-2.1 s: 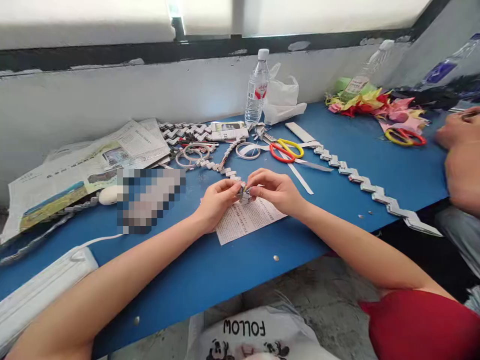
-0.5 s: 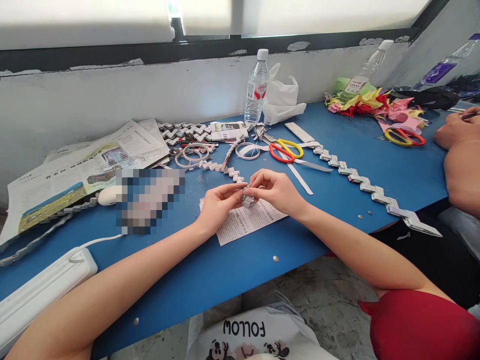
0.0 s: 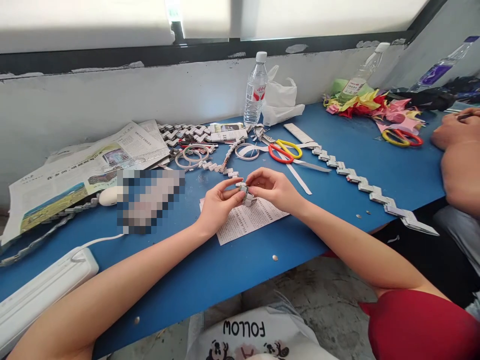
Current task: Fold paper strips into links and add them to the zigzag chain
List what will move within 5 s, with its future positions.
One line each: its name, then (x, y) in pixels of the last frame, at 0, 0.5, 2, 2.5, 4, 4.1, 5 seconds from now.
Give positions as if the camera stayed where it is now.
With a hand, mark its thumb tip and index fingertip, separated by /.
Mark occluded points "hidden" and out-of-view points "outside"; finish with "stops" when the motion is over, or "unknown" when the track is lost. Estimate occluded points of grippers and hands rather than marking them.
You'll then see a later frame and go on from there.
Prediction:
left hand: (250, 194)/(243, 180) (250, 192)/(245, 191) (251, 196)/(250, 199) (250, 200)/(252, 199) (246, 196)/(246, 199) stops
right hand: (247, 190)/(249, 186) (250, 195)/(244, 189) (253, 196)/(253, 189) (254, 198)/(250, 193) (250, 193)/(249, 196) stops

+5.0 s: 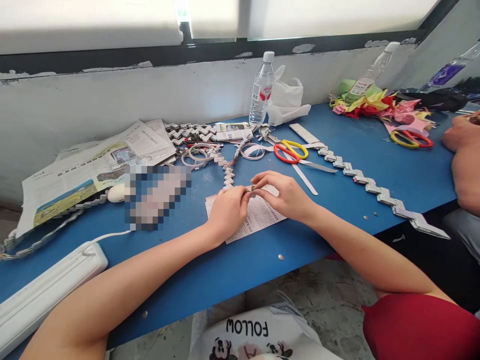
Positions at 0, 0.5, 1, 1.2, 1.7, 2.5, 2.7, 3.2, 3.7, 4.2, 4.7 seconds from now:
short zigzag newspaper chain: (227, 168) (226, 168) (225, 168) (225, 168) (222, 167) (220, 167) (221, 167) (220, 167) (217, 157) (218, 154) (209, 162)
left hand: (249, 193)/(250, 201) (250, 193)/(251, 198) (250, 193)/(249, 198) (253, 195)/(250, 194) (254, 199)/(251, 199) (259, 202)/(254, 190) (254, 198)/(253, 184) (250, 196)/(250, 184) (237, 188)/(244, 177) (223, 183)/(233, 165) (243, 205)/(241, 196)
right hand: (255, 191)/(255, 195) (256, 188)/(255, 192) (256, 189)/(252, 181) (257, 191)/(253, 181) (257, 194)/(253, 195) (253, 188)/(256, 187) (256, 183)/(259, 179) (254, 196)/(255, 195) (252, 194)/(254, 193) (260, 201)/(259, 191) (260, 205)/(261, 199)

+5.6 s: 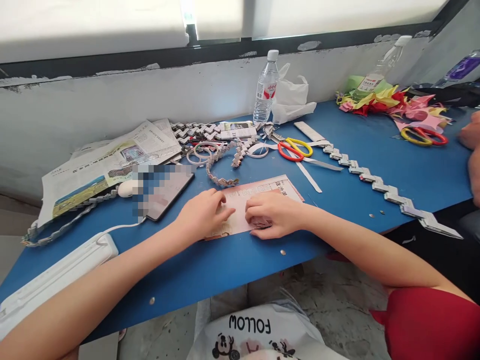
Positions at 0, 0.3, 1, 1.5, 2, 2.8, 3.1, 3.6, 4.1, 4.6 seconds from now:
left hand: (231, 208)/(222, 207) (235, 215)/(223, 202) (221, 209)/(221, 215) (221, 221)/(215, 225) (221, 221)/(215, 228) (219, 208)/(222, 210) (220, 212)/(220, 210) (202, 229)/(213, 228) (206, 234)/(212, 241) (216, 216)/(216, 218)
right hand: (252, 231)/(252, 227) (252, 201)/(255, 195) (255, 203)/(254, 200) (263, 195)/(261, 201) (268, 190)/(265, 196) (250, 196)/(248, 196) (254, 194)/(254, 195) (269, 188)/(265, 193) (270, 192)/(270, 197) (261, 194)/(259, 195)

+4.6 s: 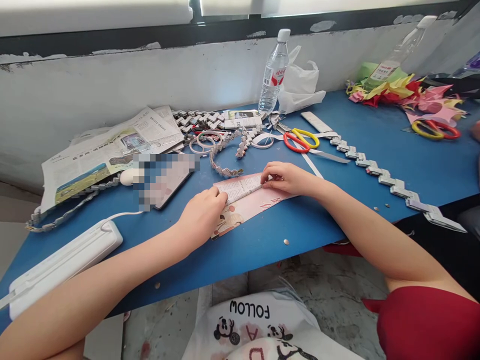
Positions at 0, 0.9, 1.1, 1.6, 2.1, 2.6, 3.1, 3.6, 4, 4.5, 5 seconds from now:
pink printed paper piece: (247, 197) (249, 199) (249, 200) (251, 200) (251, 201) (252, 204) (253, 204) (256, 206) stops
left hand: (219, 205)/(219, 208) (210, 223)/(220, 218) (209, 221)/(219, 219) (208, 235)/(225, 229) (216, 219)/(222, 219) (212, 233)/(223, 237) (211, 229)/(224, 230) (216, 242)/(227, 240) (218, 246)/(223, 250) (254, 246)/(249, 217) (261, 251)/(249, 217)
right hand: (265, 184)/(263, 186) (265, 189)/(261, 191) (267, 189)/(264, 193) (268, 192)/(270, 196) (267, 191)/(264, 198) (268, 195)/(264, 194) (270, 196)/(268, 194) (278, 194)/(277, 198) (284, 195)/(284, 199) (281, 204)/(270, 199) (287, 202)/(285, 181)

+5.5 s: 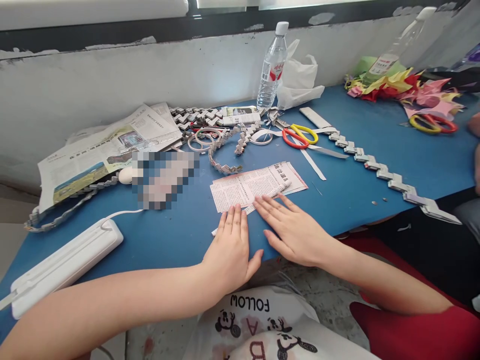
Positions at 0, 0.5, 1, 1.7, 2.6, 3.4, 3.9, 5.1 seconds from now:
pink printed paper piece: (251, 208) (246, 211) (240, 202) (241, 193) (244, 202) (225, 200) (245, 192) (245, 199)
left hand: (261, 250)/(245, 215) (256, 291)/(232, 233) (233, 209)/(228, 215) (243, 190)/(245, 208) (249, 204)/(238, 218) (237, 193)/(240, 197) (247, 194)/(242, 207) (248, 198)/(244, 216)
right hand: (264, 230)/(253, 204) (278, 198)/(274, 178) (252, 194)/(252, 202) (250, 193)/(251, 198) (245, 204)/(248, 210) (257, 159)/(254, 154) (251, 186)/(259, 184) (247, 209)/(249, 198)

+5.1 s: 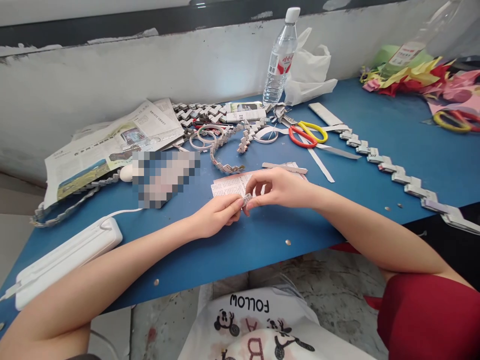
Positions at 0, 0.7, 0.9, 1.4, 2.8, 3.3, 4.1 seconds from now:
pink printed paper piece: (245, 201) (228, 178) (224, 176) (237, 177) (240, 183) stops
left hand: (248, 201)/(244, 218) (237, 186)/(238, 175) (239, 186)/(241, 185) (241, 186)/(238, 193) (244, 192)/(237, 193) (241, 192)/(241, 192) (243, 190)/(242, 191)
right hand: (247, 213)/(250, 200) (244, 179)/(252, 182) (238, 189)/(243, 191) (247, 167)/(242, 173) (249, 184)/(244, 178) (247, 187)/(242, 186) (247, 183)/(243, 184)

